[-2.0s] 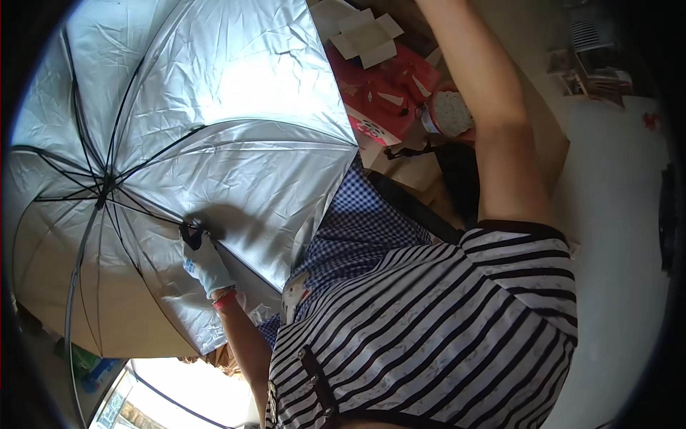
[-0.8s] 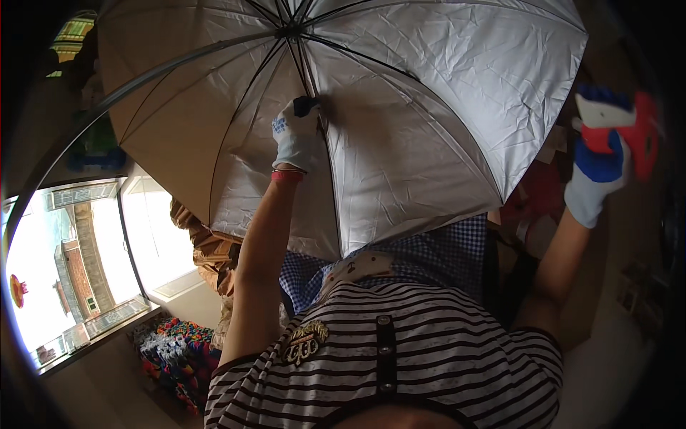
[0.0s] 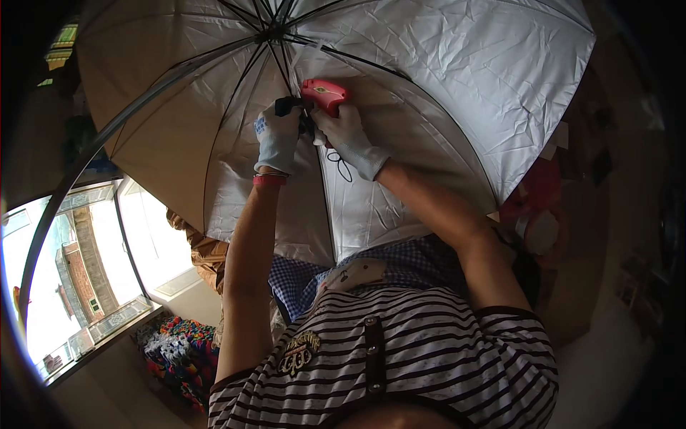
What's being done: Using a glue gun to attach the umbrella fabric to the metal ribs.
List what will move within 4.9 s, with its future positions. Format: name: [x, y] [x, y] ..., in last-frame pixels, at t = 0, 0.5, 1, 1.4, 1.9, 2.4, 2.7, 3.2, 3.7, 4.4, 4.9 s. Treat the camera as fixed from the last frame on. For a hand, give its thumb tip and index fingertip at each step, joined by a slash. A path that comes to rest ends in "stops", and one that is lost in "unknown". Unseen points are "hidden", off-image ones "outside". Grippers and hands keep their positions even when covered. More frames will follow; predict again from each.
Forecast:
red glue gun: [325, 95] [332, 85] [329, 79] [330, 84] [327, 93] [327, 96] [329, 94] [333, 88] [331, 84] [325, 80] [322, 85]
right hand: [316, 110]/[317, 116] [323, 96]/[317, 96] [324, 90]/[315, 93] [321, 96]/[320, 98] [317, 111]/[320, 118] [320, 116]/[325, 121] [320, 109]/[320, 116] [329, 100]/[321, 102] [324, 94]/[316, 85] [320, 98]/[314, 98] [314, 98]/[316, 100]

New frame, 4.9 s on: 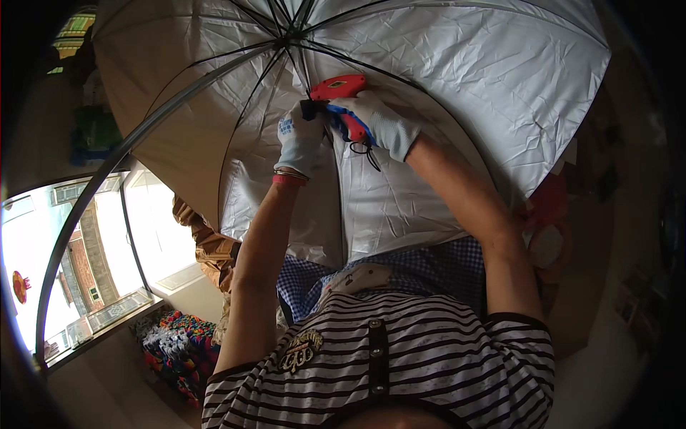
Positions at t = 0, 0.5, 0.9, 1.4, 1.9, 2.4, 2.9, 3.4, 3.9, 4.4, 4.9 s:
open silver-lined umbrella: [290, 38] [273, 18] [273, 24] [294, 37] [290, 40] [289, 39] [289, 40] [288, 39] [291, 33] [289, 28] [285, 28]
red glue gun: [339, 90] [345, 87] [368, 70] [352, 93] [337, 101] [339, 102] [345, 94] [341, 93] [337, 89] [365, 89] [344, 82]
left hand: [316, 111]/[314, 105] [248, 84]/[225, 73] [347, 102]/[323, 89] [316, 136]/[304, 122] [312, 117]/[310, 112] [312, 117]/[309, 112] [309, 116]/[312, 113] [312, 119]/[318, 115] [309, 115]/[306, 106] [331, 127]/[307, 108] [315, 111]/[313, 105]
right hand: [330, 103]/[332, 105] [344, 108]/[333, 101] [364, 86]/[363, 80] [349, 106]/[347, 105] [330, 113]/[334, 119] [329, 120]/[332, 126] [343, 108]/[331, 102] [333, 105]/[326, 107] [324, 105]/[321, 110] [358, 104]/[352, 91] [334, 99]/[336, 104]

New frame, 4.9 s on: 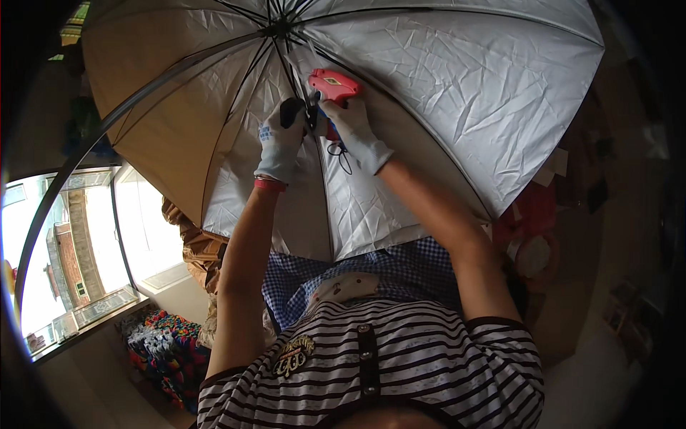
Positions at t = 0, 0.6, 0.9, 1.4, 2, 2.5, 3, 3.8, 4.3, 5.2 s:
open silver-lined umbrella: [279, 30] [277, 31] [274, 33] [272, 35] [272, 36] [270, 37] [268, 37] [273, 35] [260, 11] [271, 31]
red glue gun: [333, 87] [328, 91] [332, 86] [330, 86] [331, 86] [328, 86] [327, 86] [323, 87] [306, 111] [320, 96]
left hand: [304, 115]/[302, 108] [297, 107]/[297, 101] [295, 108]/[298, 103] [296, 104]/[301, 105] [293, 107]/[298, 101] [292, 109]/[298, 101] [294, 109]/[297, 103] [299, 106]/[302, 98] [234, 88]/[231, 83] [292, 104]/[288, 104]
right hand: [322, 103]/[324, 109] [321, 107]/[318, 105] [333, 95]/[318, 101] [329, 94]/[318, 97] [333, 96]/[317, 94] [329, 96]/[320, 98] [329, 99]/[321, 99] [312, 102]/[307, 106] [303, 123]/[294, 116] [311, 111]/[313, 120]

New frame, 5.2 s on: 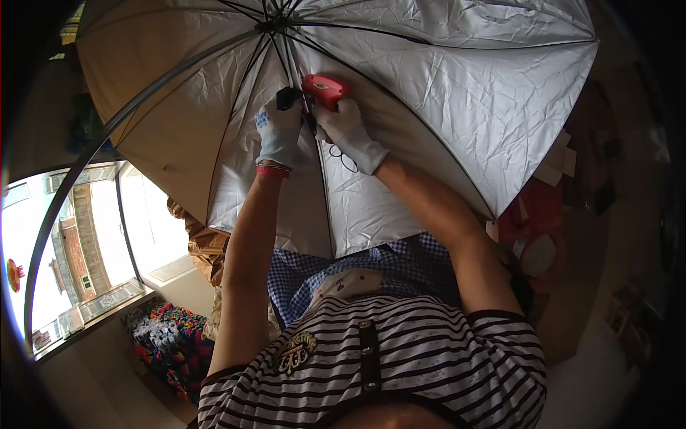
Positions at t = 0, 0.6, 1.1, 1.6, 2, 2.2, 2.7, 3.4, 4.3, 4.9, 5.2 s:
open silver-lined umbrella: [274, 26] [275, 27] [275, 28] [272, 30] [271, 33] [272, 31] [270, 12] [260, 35] [265, 41] stops
red glue gun: [325, 91] [323, 95] [332, 86] [330, 81] [330, 81] [325, 82] [337, 101] [336, 128] [508, 198] [513, 193] [587, 217]
left hand: [297, 99]/[293, 98] [299, 102]/[294, 96] [298, 101]/[296, 96] [294, 100]/[298, 98] [295, 103]/[299, 100] [299, 104]/[302, 101] [272, 87]/[264, 76] [310, 128]/[296, 123] [460, 207]/[461, 184] [468, 190]/[470, 170] [306, 149]/[283, 135]
right hand: [316, 107]/[318, 115] [316, 106]/[319, 105] [325, 93]/[318, 94] [337, 92]/[325, 93] [330, 93]/[326, 96] [324, 92]/[321, 97] [332, 111]/[317, 113] [326, 146]/[326, 128] [474, 199]/[476, 192] [479, 192]/[478, 189] [562, 202]/[548, 189]

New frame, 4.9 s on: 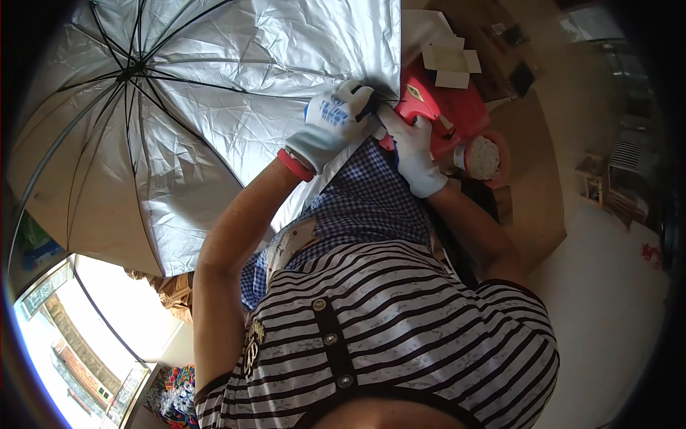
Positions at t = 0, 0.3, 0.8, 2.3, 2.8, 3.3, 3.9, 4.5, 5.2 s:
red glue gun: [419, 101] [502, 86] [254, 40] [197, 100] [201, 103] [199, 106] [205, 90] [198, 93] [193, 95]
left hand: [370, 116]/[365, 97] [207, 150]/[182, 148] [220, 143]/[206, 147] [185, 124]/[184, 119] [184, 126]/[182, 126] stops
right hand: [384, 115]/[382, 112] [468, 83]/[448, 78] [234, 59]/[241, 57] [190, 117]/[201, 117] [196, 120]/[201, 119] [197, 124]/[197, 116] [205, 112]/[195, 115] [194, 106]/[187, 113] [188, 109]/[189, 118]

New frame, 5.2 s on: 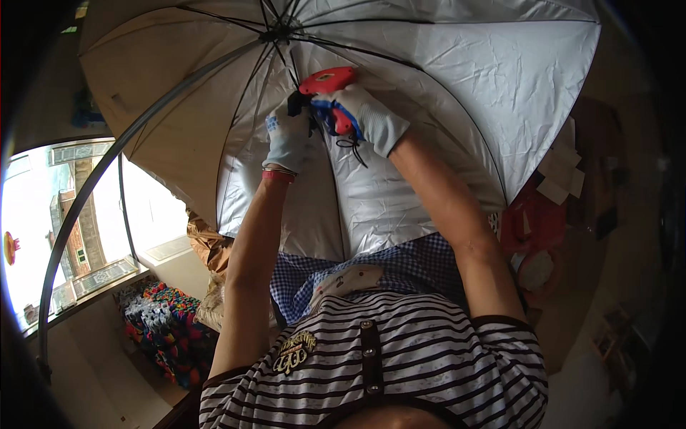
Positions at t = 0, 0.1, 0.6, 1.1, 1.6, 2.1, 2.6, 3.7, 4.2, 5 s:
open silver-lined umbrella: [279, 34] [279, 33] [277, 24] [301, 34] [312, 28] [309, 29] [309, 28] [301, 30] stops
red glue gun: [329, 84] [329, 84] [313, 114] [402, 98] [363, 99] [343, 103] [355, 94] stops
left hand: [303, 107]/[306, 106] [303, 101]/[303, 99] [234, 90]/[227, 78] [341, 147]/[322, 127] [318, 133]/[308, 120] [318, 115]/[318, 111] [315, 107]/[314, 106] [310, 110]/[313, 115] [312, 114]/[315, 113] [320, 108]/[315, 106]
right hand: [318, 95]/[314, 102] [313, 97]/[311, 98] [307, 131]/[307, 116] [372, 100]/[380, 86] [351, 118]/[352, 106] [325, 119]/[327, 124] [342, 103]/[336, 100] [346, 100]/[336, 94] [349, 100]/[337, 98] [344, 114]/[340, 99]

